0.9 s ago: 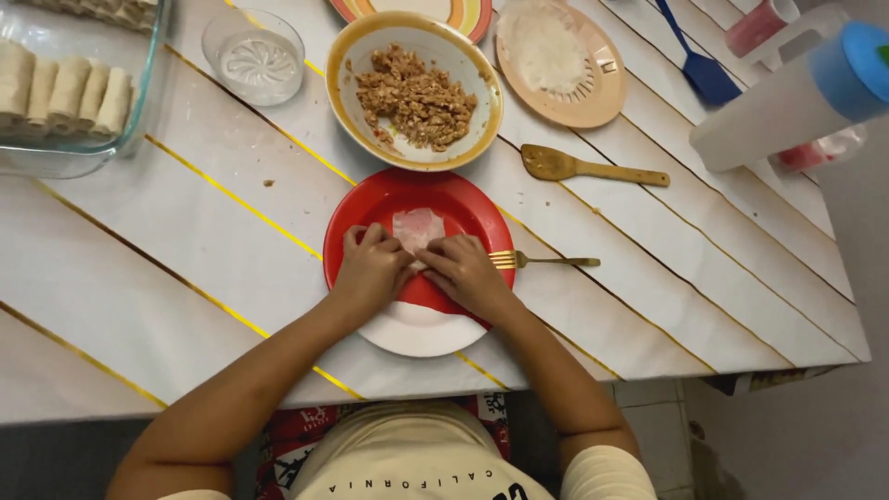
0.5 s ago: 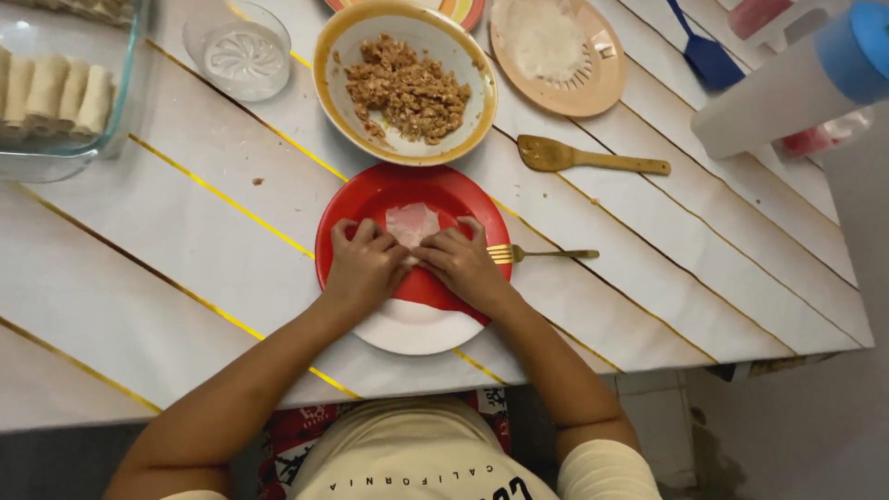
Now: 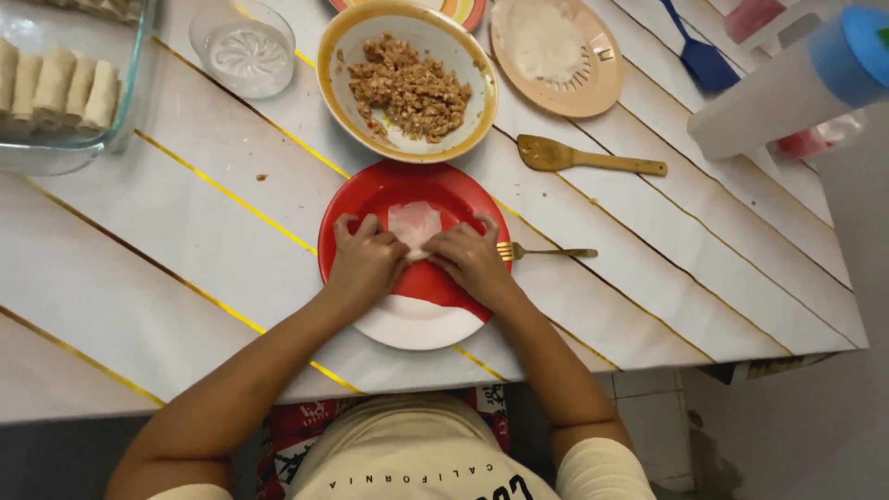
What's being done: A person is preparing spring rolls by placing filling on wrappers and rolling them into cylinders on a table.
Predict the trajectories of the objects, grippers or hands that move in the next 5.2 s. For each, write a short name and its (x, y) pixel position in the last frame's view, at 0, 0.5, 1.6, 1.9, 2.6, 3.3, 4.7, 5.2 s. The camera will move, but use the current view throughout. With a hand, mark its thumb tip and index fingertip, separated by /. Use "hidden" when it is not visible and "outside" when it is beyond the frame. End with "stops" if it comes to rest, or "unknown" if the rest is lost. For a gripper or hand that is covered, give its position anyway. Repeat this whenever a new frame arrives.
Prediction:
left hand: (404, 261)/(401, 256) (389, 249)/(385, 250) (402, 265)/(401, 258) (405, 265)/(402, 256) (401, 260)/(399, 249) (404, 255)/(399, 249) (398, 260)/(396, 246) (394, 258)/(394, 253)

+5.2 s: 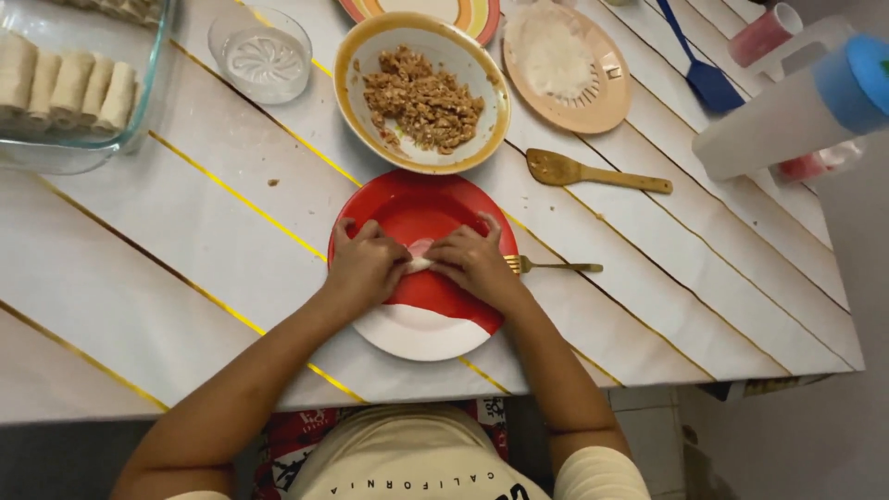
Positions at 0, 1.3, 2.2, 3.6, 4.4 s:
white spring roll wrapper with filling: (418, 260) (411, 259) (421, 255) (453, 247) (452, 258)
left hand: (403, 268)/(404, 263) (403, 265)/(399, 258) (415, 263)/(408, 254) (441, 272)/(443, 248) (443, 273)/(448, 241)
right hand: (430, 267)/(427, 259) (428, 261)/(422, 254) (428, 267)/(427, 247) (455, 262)/(472, 220) (476, 265)/(482, 249)

